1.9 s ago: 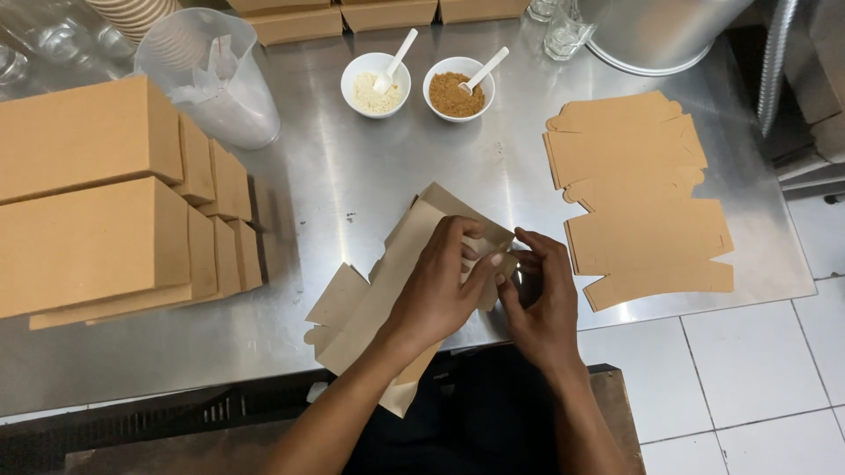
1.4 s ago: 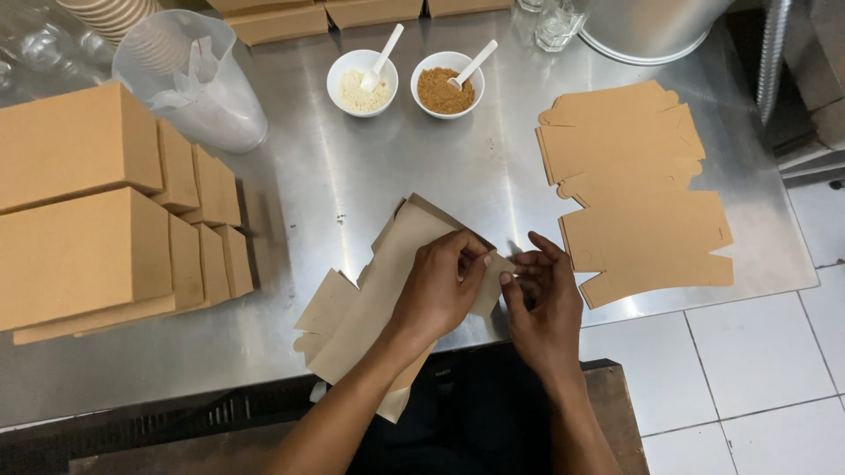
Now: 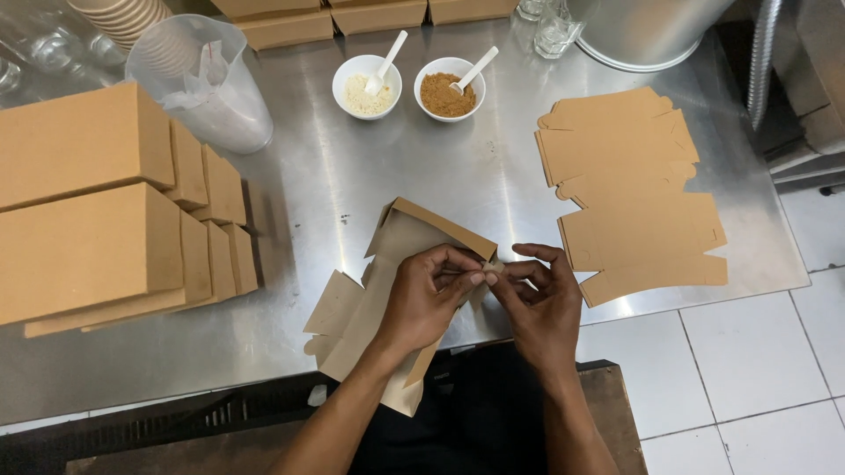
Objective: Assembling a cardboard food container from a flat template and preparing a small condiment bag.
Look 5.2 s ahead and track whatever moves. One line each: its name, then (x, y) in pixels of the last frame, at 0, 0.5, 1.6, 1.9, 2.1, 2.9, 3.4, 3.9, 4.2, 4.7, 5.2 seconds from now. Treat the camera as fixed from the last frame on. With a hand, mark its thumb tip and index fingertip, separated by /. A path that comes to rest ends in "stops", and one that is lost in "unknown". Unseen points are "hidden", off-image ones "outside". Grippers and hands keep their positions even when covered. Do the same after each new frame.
brown cardboard food box template: (383, 297) (385, 300) (380, 300) (380, 273) (416, 242) (404, 220) (395, 217) (395, 218) (397, 216) (396, 215) (383, 225)
left hand: (481, 274)/(480, 269) (484, 273)/(482, 268) (484, 274)/(480, 274) (480, 270)/(487, 274) (486, 295)/(493, 302) (371, 344)/(410, 310) (464, 299)/(451, 291) (453, 297)/(451, 296) (449, 300)/(446, 301) (457, 304)/(453, 309) (457, 302)/(455, 303)
right hand: (486, 278)/(514, 249) (492, 276)/(519, 252) (485, 277)/(500, 253) (491, 282)/(507, 262) (548, 276)/(526, 253) (499, 253)/(493, 249) (479, 278)/(463, 275) (468, 279)/(463, 284) (464, 283)/(464, 291) (462, 286)/(466, 298) (463, 291)/(454, 294)

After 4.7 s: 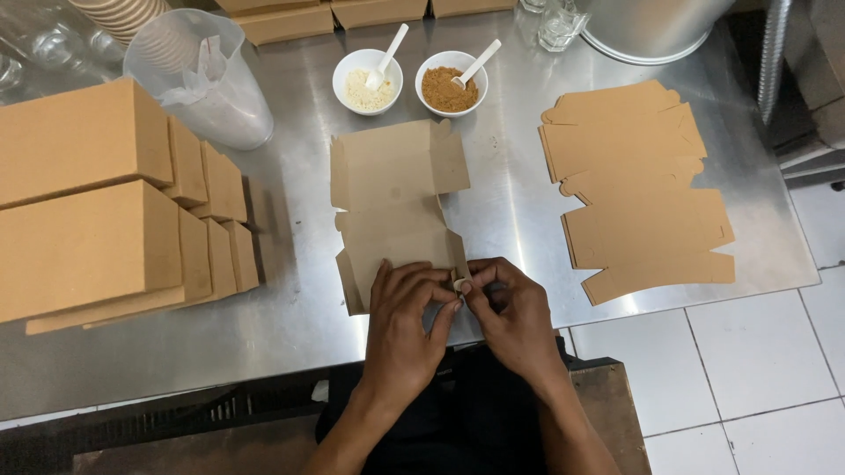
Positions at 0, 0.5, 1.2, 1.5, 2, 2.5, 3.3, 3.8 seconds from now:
brown cardboard food box template: (396, 211) (383, 221) (383, 219) (386, 220) (408, 223) (443, 244) (427, 281) (447, 283)
left hand: (457, 301)/(453, 305) (457, 299)/(456, 300) (456, 296)/(460, 290) (458, 300)/(459, 298) (456, 310)/(441, 331) (489, 346)/(464, 362) (427, 260)/(424, 250) (448, 284)/(448, 272)
right hand: (463, 283)/(467, 295) (463, 288)/(454, 291) (461, 282)/(460, 293) (462, 288)/(473, 288) (443, 330)/(471, 306) (473, 267)/(474, 228) (451, 310)/(442, 262) (475, 296)/(496, 296)

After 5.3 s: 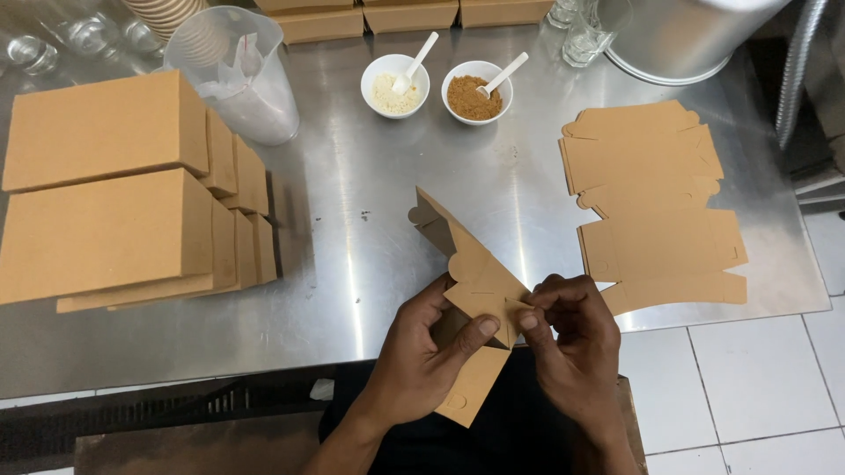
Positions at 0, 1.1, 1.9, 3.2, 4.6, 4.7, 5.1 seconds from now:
brown cardboard food box template: (482, 301) (512, 334) (487, 333) (498, 335) (430, 278) (424, 282) (436, 273)
left hand: (494, 319)/(502, 295) (514, 356)/(477, 349) (486, 302)/(473, 314) (496, 310)/(491, 311) (492, 344)/(486, 312) (489, 325)/(465, 263) (460, 277)/(450, 246)
right hand: (520, 309)/(537, 308) (529, 314)/(565, 274) (535, 347)/(517, 336) (511, 324)/(533, 294) (532, 277)/(512, 246) (533, 287)/(498, 262) (502, 315)/(474, 316)

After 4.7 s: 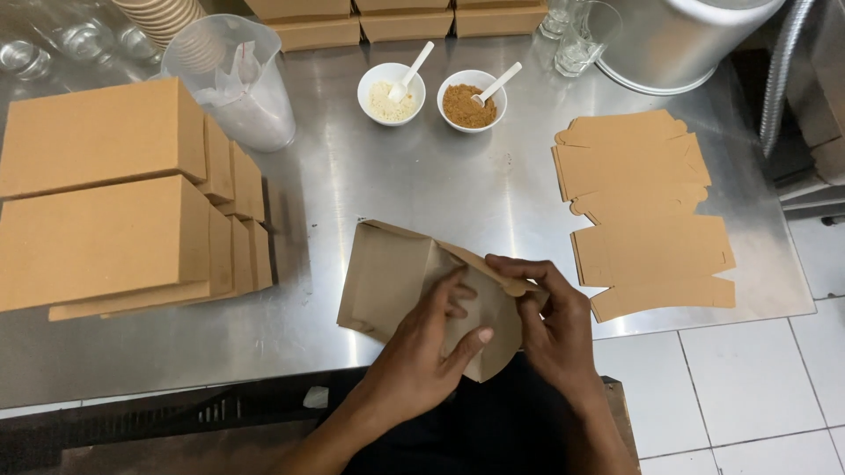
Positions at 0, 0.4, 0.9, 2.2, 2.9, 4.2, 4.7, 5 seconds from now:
brown cardboard food box template: (422, 288) (435, 279) (438, 271) (443, 264) (448, 280) stops
left hand: (488, 330)/(463, 269) (459, 283)/(449, 252) (465, 295)/(427, 228) (466, 310)/(471, 310) (482, 319)/(495, 297) (470, 307)/(478, 291) (477, 308)/(488, 292) (479, 312)/(483, 300)
right hand: (531, 292)/(497, 268) (501, 320)/(474, 322) (498, 335)/(489, 301) (500, 317)/(508, 335) (510, 318)/(524, 332) (521, 314)/(521, 317) (515, 317)/(528, 324) (516, 318)/(530, 325)

